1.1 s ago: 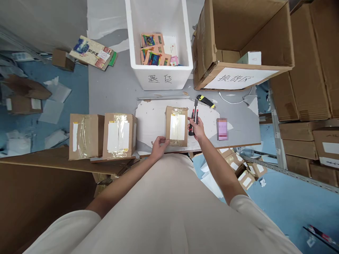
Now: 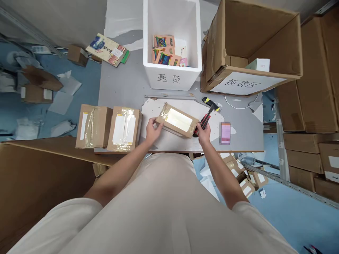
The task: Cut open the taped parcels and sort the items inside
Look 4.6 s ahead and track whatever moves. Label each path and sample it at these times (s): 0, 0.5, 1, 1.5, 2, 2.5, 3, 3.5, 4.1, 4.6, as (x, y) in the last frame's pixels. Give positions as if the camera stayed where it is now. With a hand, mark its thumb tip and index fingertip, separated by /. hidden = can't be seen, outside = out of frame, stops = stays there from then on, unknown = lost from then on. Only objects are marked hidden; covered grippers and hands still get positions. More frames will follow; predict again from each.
taped cardboard parcel with white labels: (178, 121) (176, 123) (177, 124) (177, 124) (177, 127) (178, 127) (176, 124) (176, 126) (176, 121) (176, 129)
red and black utility knife: (203, 122) (202, 124) (204, 132) (207, 136) (208, 148) (213, 154) (203, 137) (204, 149) stops
left hand: (164, 124)/(159, 120) (171, 137)/(172, 115) (177, 138)/(173, 117) (175, 136)/(172, 116) (175, 137)/(171, 118) (176, 136)/(172, 117) (175, 139)/(176, 130) (177, 144)/(176, 133) (162, 137)/(162, 115) (156, 134)/(160, 117)
right hand: (198, 124)/(200, 124) (199, 126)/(201, 121) (201, 133)/(202, 123) (206, 136)/(203, 127) (206, 145)/(203, 134) (210, 147)/(211, 136) (200, 137)/(203, 128) (185, 115)/(184, 108) (189, 130)/(184, 124) (189, 146)/(183, 138)

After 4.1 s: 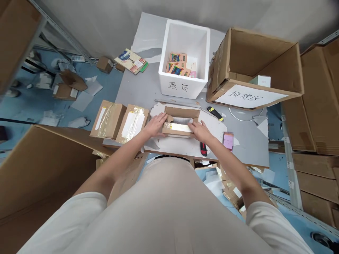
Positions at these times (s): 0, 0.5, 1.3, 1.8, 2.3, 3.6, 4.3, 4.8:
taped cardboard parcel with white labels: (180, 123) (180, 131) (182, 132) (182, 134) (183, 129) (170, 118) stops
white foam wrap: (181, 121) (181, 121) (181, 121) (181, 121) (181, 121) (183, 123) (155, 120) (156, 122)
orange booklet with landscape picture: hidden hidden hidden hidden hidden (173, 139) (189, 138) (183, 133)
left hand: (166, 137)/(169, 117) (160, 134)/(167, 118) (170, 137)/(168, 118) (169, 141)/(173, 123) (169, 141)/(169, 114) (177, 126)/(178, 124) (140, 127)/(139, 121) (166, 140)/(167, 131)
right hand: (192, 133)/(188, 127) (191, 148)/(185, 140) (195, 138)/(194, 136) (201, 138)/(201, 133) (206, 134)/(201, 127) (195, 115)/(199, 109) (199, 128)/(197, 128) (198, 123)/(193, 122)

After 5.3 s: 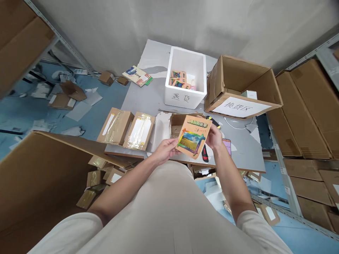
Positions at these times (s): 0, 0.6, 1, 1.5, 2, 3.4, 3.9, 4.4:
taped cardboard parcel with white labels: (180, 123) (180, 123) (180, 123) (180, 123) (180, 123) hidden (192, 127) (205, 154)
orange booklet with landscape picture: (193, 136) (190, 129) (195, 132) (195, 128) (190, 123) hidden hidden hidden
left hand: (180, 142)/(184, 143) (177, 139)/(179, 137) (182, 141)/(185, 141) (175, 134)/(178, 134) (177, 134)/(178, 135) unknown
right hand: (206, 122)/(196, 118) (205, 120)/(201, 116) (211, 121)/(203, 113) (204, 117)/(200, 114) (204, 115)/(198, 111) unknown

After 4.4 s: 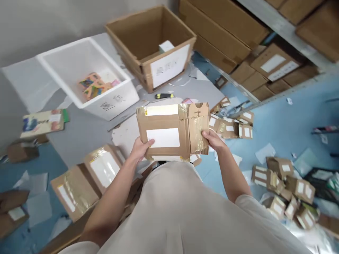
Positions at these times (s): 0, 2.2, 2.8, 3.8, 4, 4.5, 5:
taped cardboard parcel with white labels: (105, 168) (135, 145) (151, 132) (154, 136) (155, 136) (153, 134) (151, 134)
left hand: (156, 142)/(154, 136) (124, 162)/(118, 159) (144, 145)/(133, 144) (140, 151)/(140, 148) (143, 159)/(140, 153) (145, 154)/(144, 152) (140, 151)/(137, 149)
right hand: (204, 133)/(197, 130) (149, 135)/(150, 130) (167, 133)/(165, 124) (168, 125)/(166, 126) (173, 130)/(172, 126) (168, 132)/(168, 131) (165, 126)/(163, 126)

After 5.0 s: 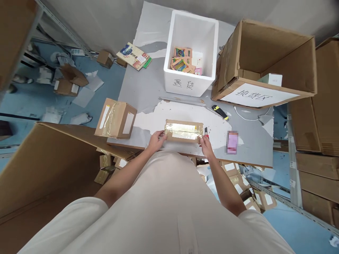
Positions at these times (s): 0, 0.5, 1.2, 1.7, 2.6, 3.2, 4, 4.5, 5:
taped cardboard parcel with white labels: (183, 131) (183, 130) (182, 131) (184, 131) (184, 124) stops
red and black utility knife: (207, 134) (207, 134) (207, 134) (207, 134) (198, 126) (183, 121) (220, 134) (211, 133) (211, 132)
left hand: (167, 136)/(165, 132) (166, 134)/(165, 132) (162, 140)/(166, 131) (167, 135)/(166, 129) (176, 132)/(181, 130) (177, 131)/(182, 129) (180, 133)/(182, 126) (185, 134)/(183, 112) (184, 134)/(183, 111)
right hand: (201, 138)/(197, 135) (197, 144)/(200, 133) (194, 148)/(197, 134) (201, 137)/(200, 133) (200, 131)/(196, 118) (192, 125)/(177, 119) (222, 136)/(221, 128) (211, 136)/(211, 129) (211, 135)/(211, 127)

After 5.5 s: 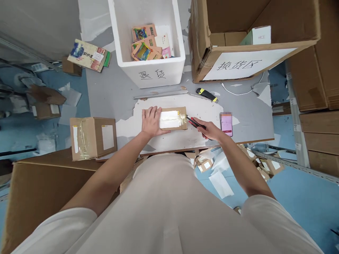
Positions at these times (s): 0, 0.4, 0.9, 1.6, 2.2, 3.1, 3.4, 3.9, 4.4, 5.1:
taped cardboard parcel with white labels: (167, 119) (168, 122) (168, 122) (167, 120) (166, 131) (162, 123) (162, 127) (164, 126) (164, 125) (162, 124)
red and black utility knife: (197, 125) (199, 134) (200, 141) (206, 146) (181, 128) (189, 117) (188, 117) (195, 129) stops
left hand: (170, 132)/(162, 108) (170, 132)/(163, 109) (170, 132)/(163, 109) (170, 131)/(160, 109) (158, 141)/(154, 130) (144, 127)/(143, 128) (146, 135)/(139, 129) (163, 138)/(154, 115) (164, 138)/(155, 115) (158, 141)/(136, 121)
right hand: (200, 129)/(195, 119) (198, 136)/(195, 125) (196, 141)/(195, 128) (205, 149)/(208, 136) (179, 129)/(181, 125) (187, 120)/(185, 120) (187, 118)/(186, 116) (195, 135)/(195, 123) (197, 137)/(193, 126) (190, 136)/(194, 131)

